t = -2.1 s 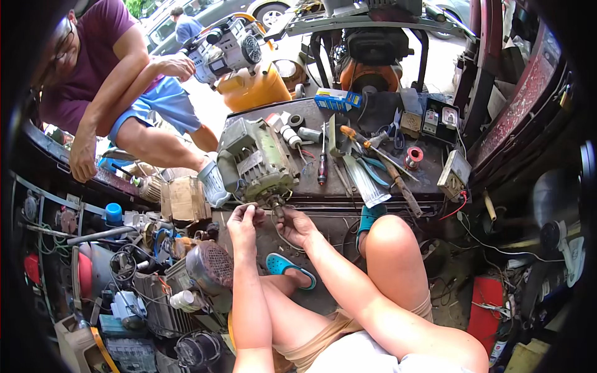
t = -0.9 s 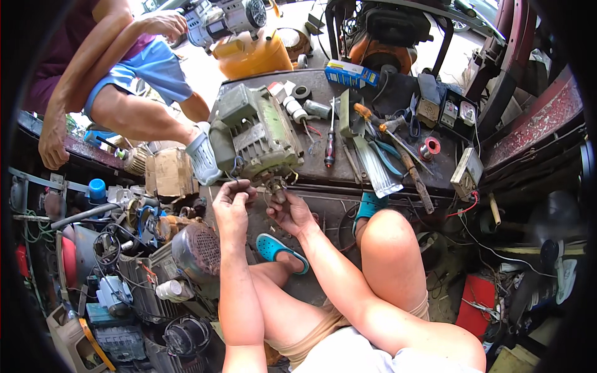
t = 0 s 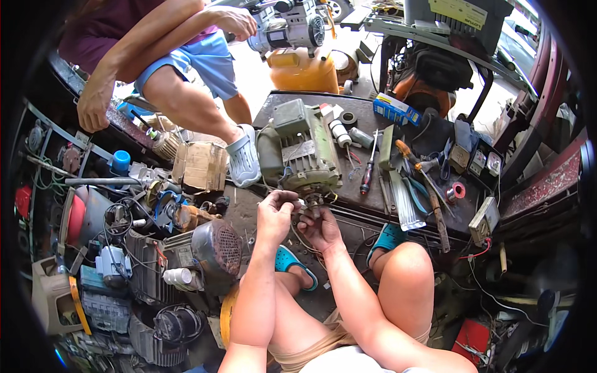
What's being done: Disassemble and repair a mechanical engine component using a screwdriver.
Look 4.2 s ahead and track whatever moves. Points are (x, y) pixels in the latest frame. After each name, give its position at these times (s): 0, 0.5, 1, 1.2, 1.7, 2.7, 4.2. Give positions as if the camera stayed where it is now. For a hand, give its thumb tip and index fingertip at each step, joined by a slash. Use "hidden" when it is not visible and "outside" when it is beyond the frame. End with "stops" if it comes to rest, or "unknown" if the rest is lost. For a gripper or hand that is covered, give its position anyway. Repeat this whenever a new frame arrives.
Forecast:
left hand: (288, 203)/(294, 194) (299, 199)/(304, 193) (290, 202)/(297, 194) (287, 203)/(293, 195) (288, 204)/(295, 195) (305, 194)/(307, 188) (190, 264)/(185, 256)
right hand: (318, 206)/(317, 215) (326, 203)/(322, 207) (320, 202)/(312, 203) (320, 205)/(316, 212) (317, 205)/(314, 212) (335, 197)/(335, 201) (336, 197)/(339, 204)

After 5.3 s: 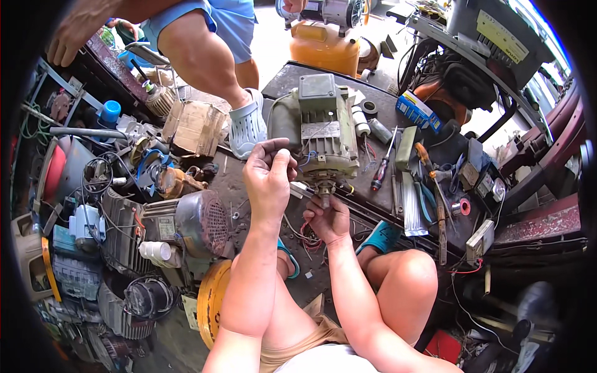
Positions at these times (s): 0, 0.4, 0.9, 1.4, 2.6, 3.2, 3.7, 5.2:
left hand: (284, 150)/(286, 142) (277, 151)/(280, 145) (266, 152)/(254, 140) (258, 154)/(247, 141) (252, 142)/(259, 134) (264, 148)/(269, 139) (272, 155)/(277, 146) (309, 214)/(302, 199)
right hand: (329, 196)/(327, 202) (327, 197)/(329, 206) (330, 196)/(329, 202) (330, 196)/(330, 204) (510, 265)/(506, 265) (453, 266)/(445, 276) (418, 286)/(416, 291) (341, 211)/(341, 200)

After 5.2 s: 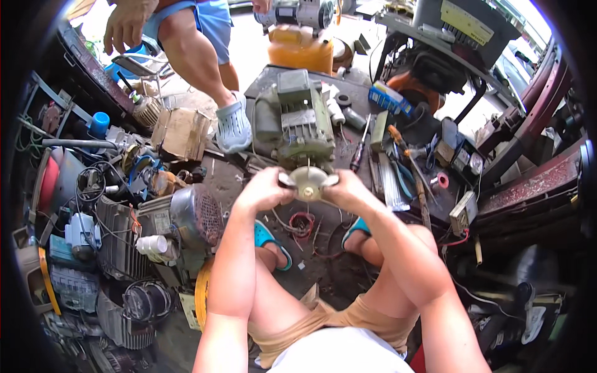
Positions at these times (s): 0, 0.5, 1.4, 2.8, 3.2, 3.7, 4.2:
cream plastic fan impeller: (308, 184) (309, 181) (301, 214) (319, 186) (315, 183) stops
wooden-handled ball-peen hammer: (421, 194) (421, 194) (421, 194) (423, 203) (431, 180) (436, 183) (359, 218)
left hand: (295, 196)/(287, 184) (297, 191)/(287, 178) (298, 173)/(295, 182) (299, 187)/(297, 171) (301, 188)/(292, 173) (298, 185)/(290, 173) (303, 184)/(292, 176)
right hand: (324, 192)/(324, 183) (322, 187)/(325, 176) (309, 213)/(313, 208) (416, 188)/(421, 186) (419, 194)/(426, 179) (431, 165)/(431, 182) (375, 228)/(384, 220)

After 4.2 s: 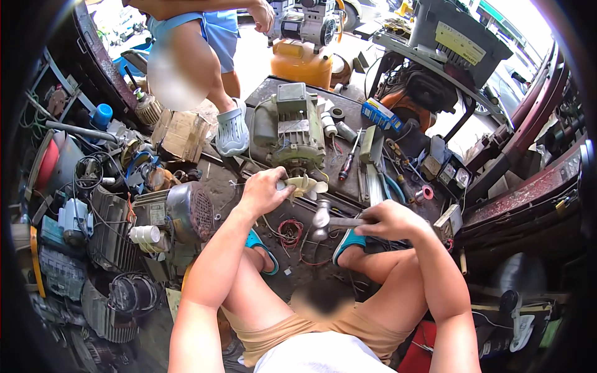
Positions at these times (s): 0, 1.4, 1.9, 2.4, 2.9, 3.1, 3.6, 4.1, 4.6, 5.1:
wooden-handled ball-peen hammer: (343, 222) (323, 212) (321, 224) (317, 204) (314, 207) (315, 202) (319, 215) (354, 205) (410, 201) (420, 209)
left hand: (293, 189)/(283, 180) (273, 163)/(265, 167) (266, 159)/(260, 165) (263, 157)/(258, 162) (266, 160)/(260, 165) (265, 160)/(260, 164) (264, 163)/(259, 167) (271, 169)/(266, 169) (273, 177)/(270, 184) (244, 153)/(239, 150)
right hand: (358, 232)/(368, 225) (337, 220)/(341, 213) (339, 231)/(340, 224) (333, 213)/(335, 206) (329, 214)/(332, 209) (330, 209)/(333, 205) (334, 220)/(337, 216) (374, 212)/(377, 203) (408, 210)/(411, 209) (412, 239)/(413, 241)

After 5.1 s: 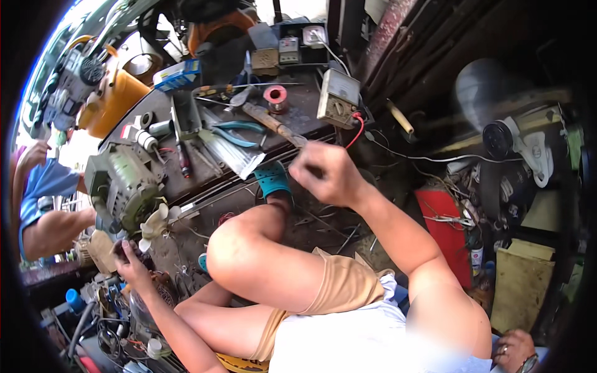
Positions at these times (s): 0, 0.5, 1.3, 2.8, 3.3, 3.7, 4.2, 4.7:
white plastic motor part: hidden hidden (343, 201) (200, 204) (166, 204) (134, 214) (132, 218) (129, 219)
left hand: (124, 242)/(123, 240) (101, 202)/(105, 201) (185, 233)/(182, 225) (198, 219)/(192, 203) (164, 219)/(159, 201) (129, 227)/(130, 211) (130, 231)/(129, 217) (127, 232)/(124, 218)
right hand: (295, 172)/(301, 170) (355, 191)/(358, 189) (354, 192)/(347, 199) (209, 116)/(208, 116) (174, 140)/(172, 135) (123, 199)/(130, 191) (140, 205)/(136, 202) (138, 202)/(135, 198)

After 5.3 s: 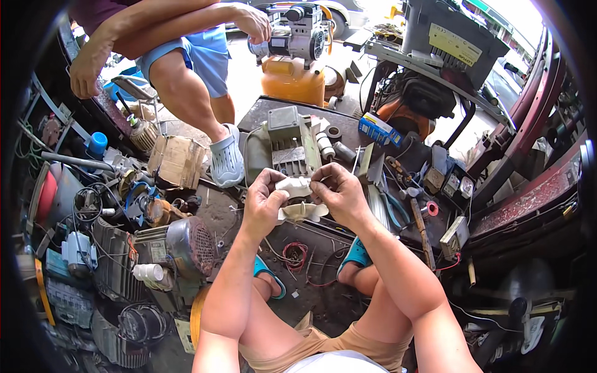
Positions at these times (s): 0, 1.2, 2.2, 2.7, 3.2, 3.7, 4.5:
left hand: (284, 193)/(287, 181) (289, 207)/(291, 191) (286, 203)/(285, 188) (282, 200)/(279, 186) (283, 200)/(279, 188) (284, 201)/(280, 188) (287, 198)/(283, 187)
right hand: (312, 184)/(314, 180) (313, 192)/(316, 188) (314, 191)/(318, 190) (310, 189)/(309, 193) (312, 187)/(312, 189) (309, 187)/(311, 189) (358, 114)/(369, 127)

